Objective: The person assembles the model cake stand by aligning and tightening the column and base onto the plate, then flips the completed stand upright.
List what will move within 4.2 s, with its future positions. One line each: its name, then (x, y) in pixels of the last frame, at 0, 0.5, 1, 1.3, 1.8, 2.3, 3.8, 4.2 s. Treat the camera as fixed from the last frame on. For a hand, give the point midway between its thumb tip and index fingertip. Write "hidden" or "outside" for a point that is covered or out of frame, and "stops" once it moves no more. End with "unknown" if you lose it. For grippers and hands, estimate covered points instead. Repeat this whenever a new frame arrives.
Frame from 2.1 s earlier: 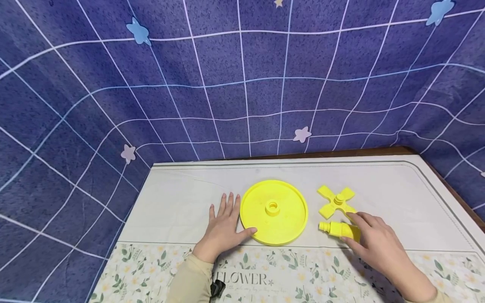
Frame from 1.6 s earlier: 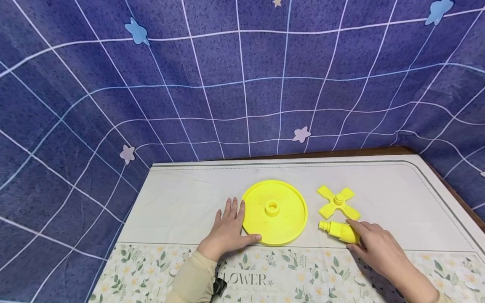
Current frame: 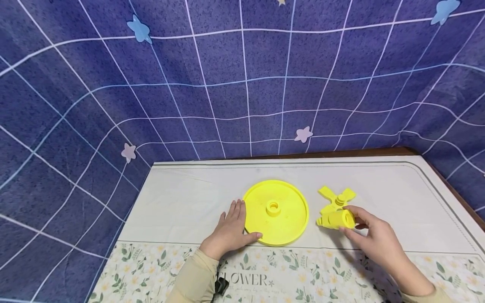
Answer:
yellow cylindrical column: (336, 220) (323, 208) (297, 198) (285, 196) (277, 199) stops
right hand: (337, 217) (322, 203) (295, 193) (284, 191) (272, 192) (268, 193) stops

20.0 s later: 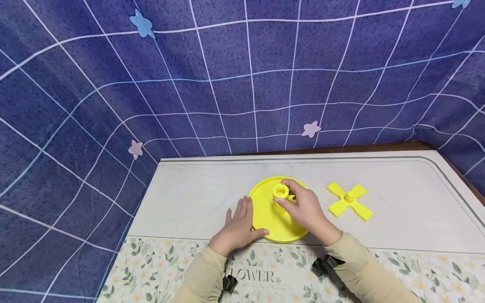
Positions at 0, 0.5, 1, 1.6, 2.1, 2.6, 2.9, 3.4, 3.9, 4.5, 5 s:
yellow cross-shaped base: (348, 199) (348, 199) (348, 199) (348, 199) (348, 200) (347, 194) (345, 189) (334, 186) (304, 183) (280, 183) (279, 182)
right hand: (273, 191) (273, 191) (289, 189) (347, 195) (359, 216) (363, 203) (356, 191) (339, 179) (305, 175) (275, 185) (264, 200)

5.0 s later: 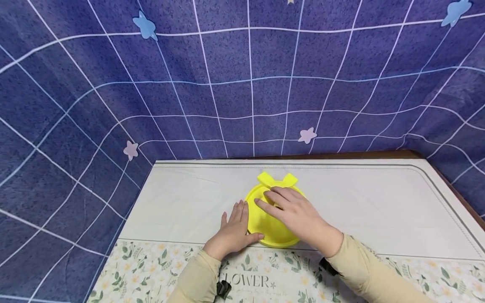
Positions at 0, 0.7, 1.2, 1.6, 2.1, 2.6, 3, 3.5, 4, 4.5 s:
right hand: (262, 204) (272, 181) (287, 175) (292, 182) (295, 195) (288, 207) (281, 214) (292, 202) (294, 183) (295, 193)

